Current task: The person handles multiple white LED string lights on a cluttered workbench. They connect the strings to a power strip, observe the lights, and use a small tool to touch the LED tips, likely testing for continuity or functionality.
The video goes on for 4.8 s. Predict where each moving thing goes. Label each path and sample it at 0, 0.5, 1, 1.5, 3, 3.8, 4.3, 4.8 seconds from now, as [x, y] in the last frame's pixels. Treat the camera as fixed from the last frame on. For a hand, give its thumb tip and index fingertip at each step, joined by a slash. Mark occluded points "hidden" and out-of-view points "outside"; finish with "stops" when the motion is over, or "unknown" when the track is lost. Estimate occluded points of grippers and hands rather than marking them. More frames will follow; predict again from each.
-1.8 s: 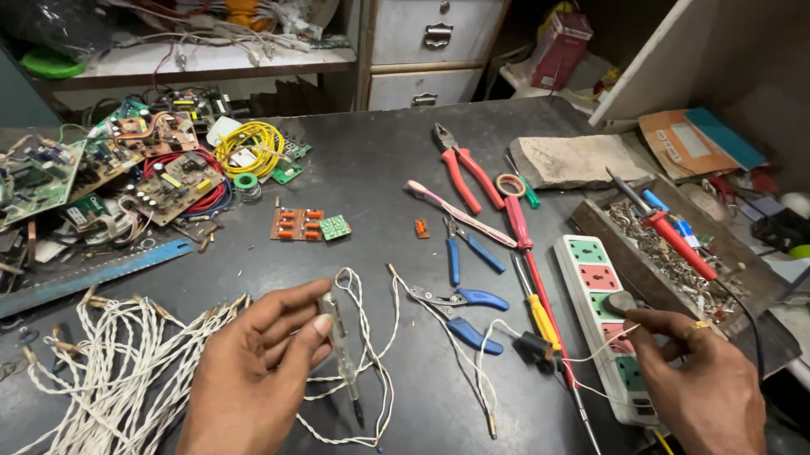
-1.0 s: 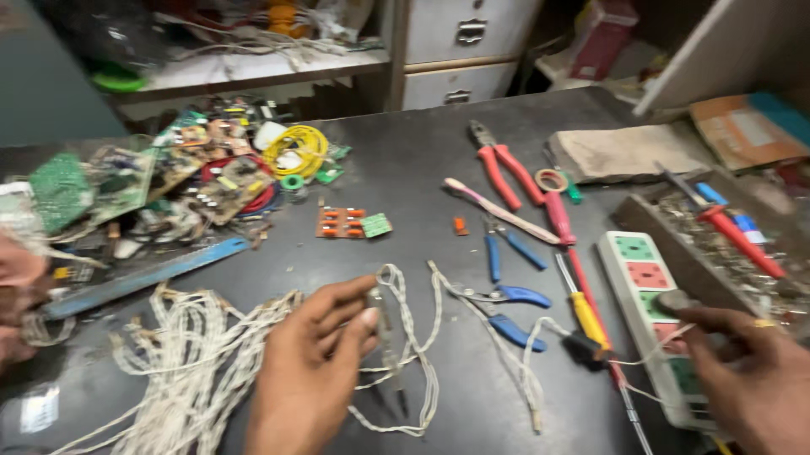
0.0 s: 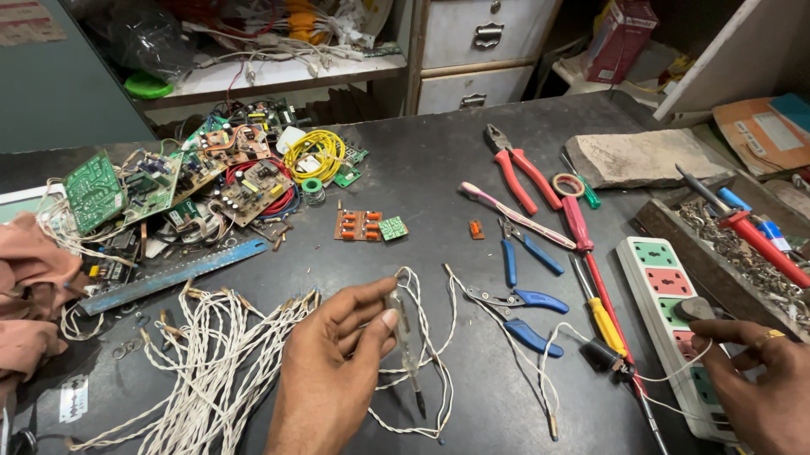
clear tester screwdriver: [408, 353] [411, 353] [415, 362] [406, 351] [412, 362] [412, 362] [423, 354] [442, 364]
left hand: [394, 311]/[393, 277] [394, 313]/[393, 279] [402, 321]/[400, 289] [389, 311]/[385, 282] [399, 318]/[396, 291] [399, 319]/[397, 294] [407, 316]/[404, 279] [431, 341]/[411, 274]
right hand: [698, 341]/[697, 322] [700, 345]/[703, 324] [700, 346]/[704, 325] [705, 347]/[705, 323] [701, 355]/[707, 330] [692, 338]/[689, 317] [495, 331]/[481, 300] [442, 368]/[425, 296]

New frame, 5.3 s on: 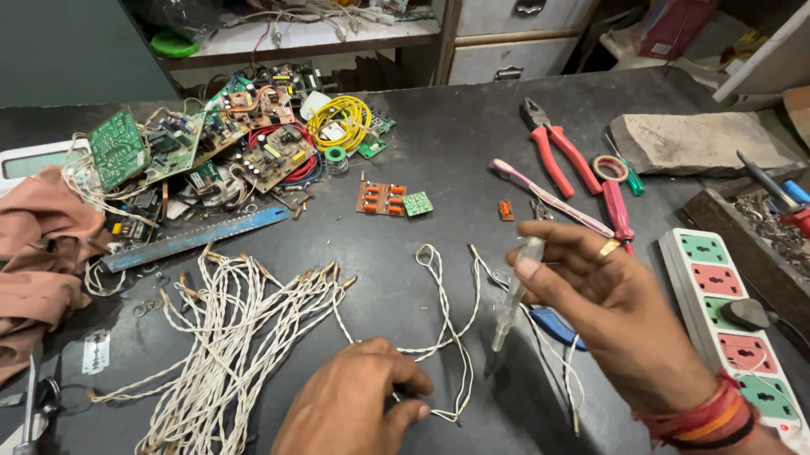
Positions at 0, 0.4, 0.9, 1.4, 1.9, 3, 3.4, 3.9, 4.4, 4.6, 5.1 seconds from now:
clear tester screwdriver: [511, 305] [504, 310] [551, 317] hidden hidden hidden hidden hidden hidden hidden hidden
white twisted LED string lights: [449, 341] [451, 342] [442, 324] [430, 309] [440, 309] [427, 322] [426, 321] [426, 318] [444, 314] [450, 318] [468, 317]
left hand: [421, 414]/[425, 390] [419, 415]/[426, 399] [397, 337]/[396, 326] [394, 314]/[389, 301] [400, 317]/[403, 308] [400, 322]/[394, 304] [397, 324]/[394, 306] [399, 323]/[396, 310] [402, 312]/[394, 304] [430, 326]/[408, 316] [468, 379]/[471, 363]
right hand: [529, 276]/[522, 237] [518, 274]/[510, 243] [559, 251]/[534, 248] [466, 338]/[458, 308] [463, 315]/[459, 302] [453, 321]/[452, 308] [451, 322]/[446, 316] [450, 322]/[441, 312] [482, 297]/[486, 247] [472, 343]/[463, 286] [492, 305]/[487, 298]

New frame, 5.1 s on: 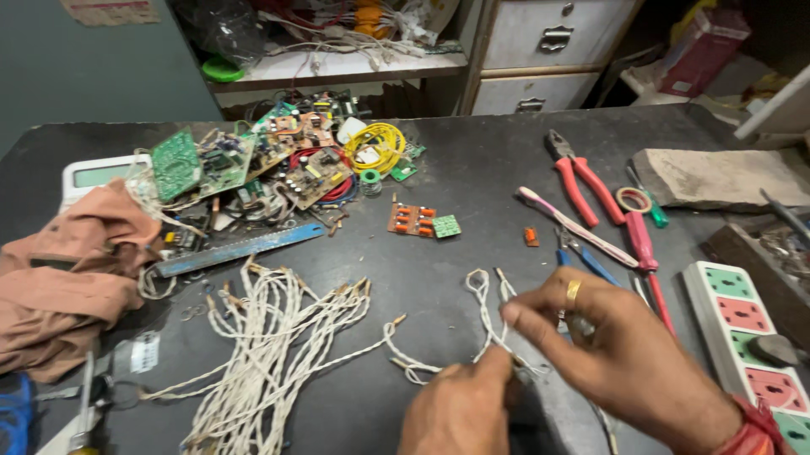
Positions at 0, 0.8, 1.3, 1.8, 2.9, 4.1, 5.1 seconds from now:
white twisted LED string lights: [491, 339] [490, 333] [488, 329] [484, 331] [457, 386] [456, 348] [475, 335]
left hand: [490, 400]/[494, 384] [454, 359]/[443, 347] [454, 353]/[442, 345] [452, 358]/[440, 350] [514, 394]/[506, 390] [444, 328]/[435, 315] [464, 353]/[465, 327]
right hand: [518, 327]/[513, 321] [524, 347]/[515, 336] [515, 334]/[505, 327] [517, 337]/[510, 329] [461, 372]/[473, 360] [498, 380]/[491, 361] [509, 348]/[507, 332]

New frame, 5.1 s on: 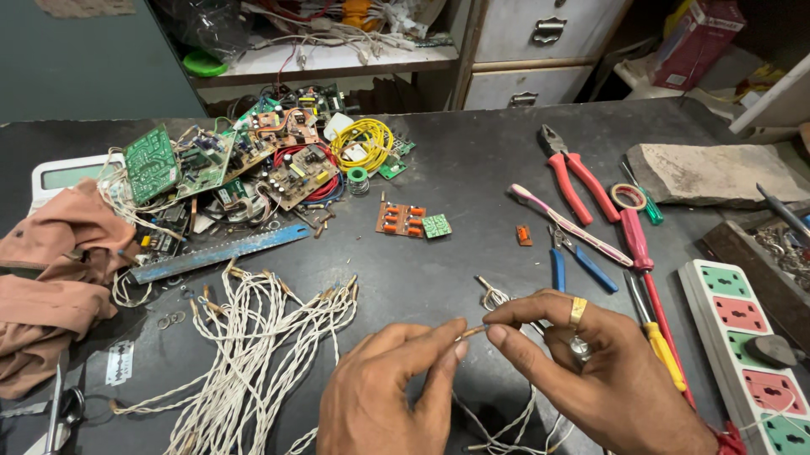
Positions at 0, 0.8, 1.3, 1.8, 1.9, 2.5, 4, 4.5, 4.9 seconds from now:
clear tester screwdriver: hidden hidden [611, 313] [593, 321] [593, 320] [586, 320] [599, 305] stops
white twisted LED string lights: [468, 335] [481, 341] [474, 345] [481, 350] stops
left hand: [456, 354]/[458, 326] [473, 349]/[472, 339] [468, 355]/[463, 352] [473, 359]/[469, 360] [472, 358]/[470, 361] [472, 357]/[468, 361] [474, 351]/[466, 364] [476, 353]/[471, 365] [481, 353]/[476, 367]
right hand: [504, 348]/[501, 331] [559, 304]/[528, 299] [756, 278]/[696, 274] [735, 296]/[669, 274] [734, 297]/[667, 280] [727, 293]/[660, 263] [703, 254]/[657, 219] [702, 260]/[652, 224] [698, 259]/[647, 226]

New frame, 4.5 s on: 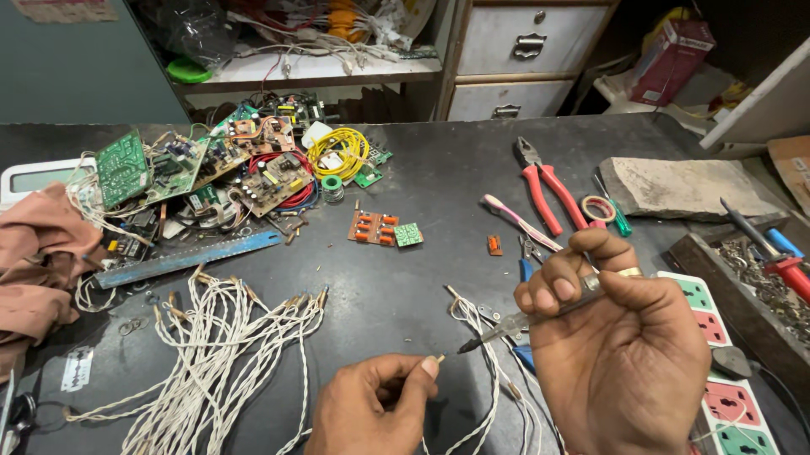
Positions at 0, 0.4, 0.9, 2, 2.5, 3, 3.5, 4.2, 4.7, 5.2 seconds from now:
clear tester screwdriver: [537, 315] [533, 316] [529, 316] [524, 317] [520, 317] [516, 319] [512, 320] [542, 360] hidden hidden
white twisted LED string lights: [438, 361] [442, 362] [443, 363] [448, 363] [449, 363] [449, 362] [448, 363] [436, 340] [430, 322] [433, 324]
left hand: [433, 365]/[430, 377] [437, 365]/[434, 379] [438, 365]/[432, 376] [443, 364]/[437, 371] [443, 364]/[437, 373] [444, 365]/[436, 372] [442, 365]/[437, 374] [432, 342]/[432, 341] [423, 330]/[424, 325] [426, 331]/[428, 328]
right hand: [626, 276]/[584, 241] [623, 275]/[580, 243] [611, 279]/[564, 244] [609, 277]/[565, 244] [611, 274]/[568, 241] [608, 280]/[562, 244] [592, 283]/[545, 252] [522, 272]/[515, 265] [456, 326]/[447, 312] [455, 328]/[448, 314]

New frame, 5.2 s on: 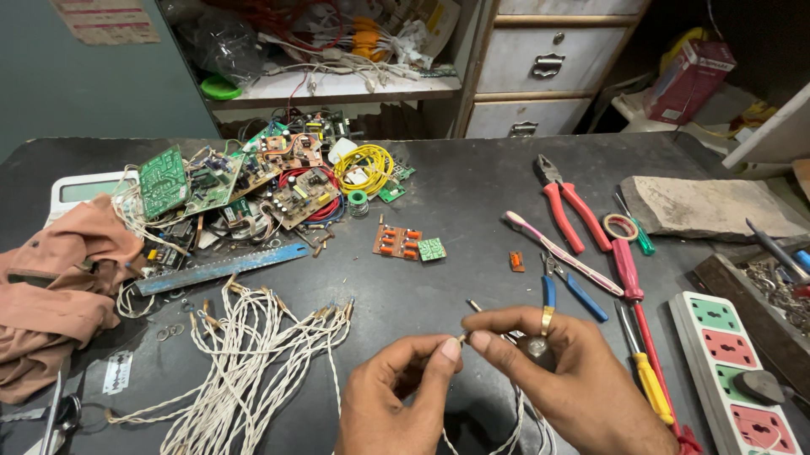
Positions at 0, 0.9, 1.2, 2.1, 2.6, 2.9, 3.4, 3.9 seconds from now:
left hand: [455, 347]/[455, 344] [463, 347]/[460, 341] [462, 351]/[459, 342] [463, 363]/[446, 354] [457, 363]/[445, 352] [452, 373]/[438, 356] [451, 362]/[441, 351] [449, 362]/[439, 356]
right hand: [483, 345]/[475, 330] [487, 333]/[481, 325] [487, 332]/[483, 331] [496, 326]/[489, 326] [488, 327]/[484, 326] [486, 331]/[486, 331] [483, 326]/[481, 324] [478, 328]/[475, 331]

